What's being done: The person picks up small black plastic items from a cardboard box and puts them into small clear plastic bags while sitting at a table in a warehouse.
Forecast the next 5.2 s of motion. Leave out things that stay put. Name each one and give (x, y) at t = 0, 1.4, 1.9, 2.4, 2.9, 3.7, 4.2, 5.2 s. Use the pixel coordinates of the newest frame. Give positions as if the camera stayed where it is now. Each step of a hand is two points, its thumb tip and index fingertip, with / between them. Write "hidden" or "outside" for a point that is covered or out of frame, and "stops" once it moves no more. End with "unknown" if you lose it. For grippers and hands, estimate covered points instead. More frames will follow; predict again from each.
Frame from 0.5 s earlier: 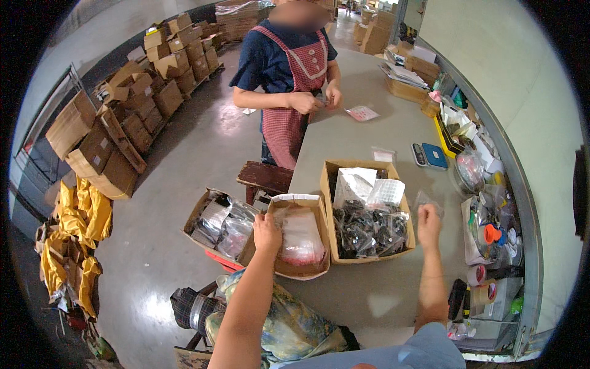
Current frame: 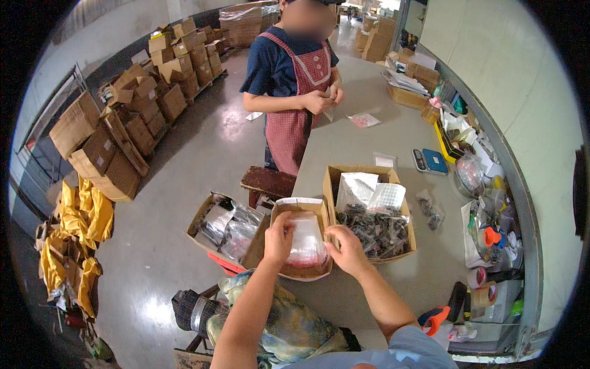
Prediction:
small clear zip bag: hidden (309, 243) (310, 249) (315, 250) (317, 251) (317, 250) (316, 253) (311, 265)
small black plastic item: hidden hidden hidden hidden hidden (391, 182) (365, 240) (310, 264)
left hand: (291, 228)/(290, 215) (315, 246)/(306, 243) (314, 255)/(315, 237) (316, 258)/(315, 239) (317, 256)/(318, 238) (316, 257)/(316, 238) (318, 257)/(316, 238) (319, 281)/(331, 261)
right hand: (327, 244)/(329, 233) (317, 243)/(315, 237) (309, 271)/(311, 258) (387, 192)/(386, 191) (391, 195)/(392, 192) (393, 176)/(392, 177) (363, 241)/(368, 237) (309, 246)/(304, 245)

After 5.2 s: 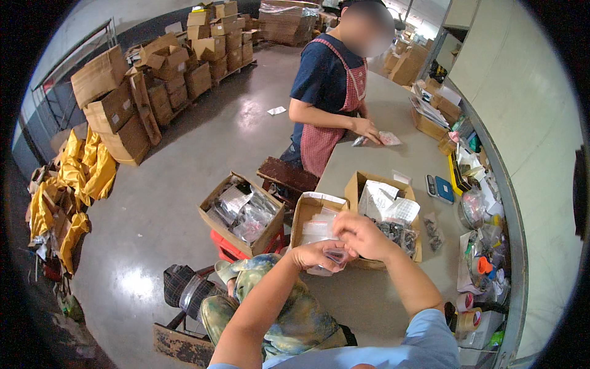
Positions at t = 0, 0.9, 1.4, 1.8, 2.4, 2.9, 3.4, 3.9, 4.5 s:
small clear zip bag: (334, 256) (343, 239) (338, 247) (335, 245) (434, 239) stops
small black plastic item: (336, 255) (342, 242) (338, 249) (338, 247) hidden hidden hidden hidden hidden
left hand: (339, 273)/(352, 256) (342, 238)/(346, 232) (338, 235)/(337, 235) (336, 233)/(336, 233) (336, 245)/(334, 241) (325, 255)/(324, 249) (317, 250)/(318, 236) (311, 242)/(309, 241) (317, 244)/(318, 241)
right hand: (341, 236)/(338, 234) (352, 243)/(353, 237) (344, 241)/(349, 237) (347, 241)/(350, 238) (413, 237)/(416, 238) (400, 233)/(405, 233) (381, 251)/(384, 250) (344, 243)/(347, 241) (329, 248)/(328, 236)

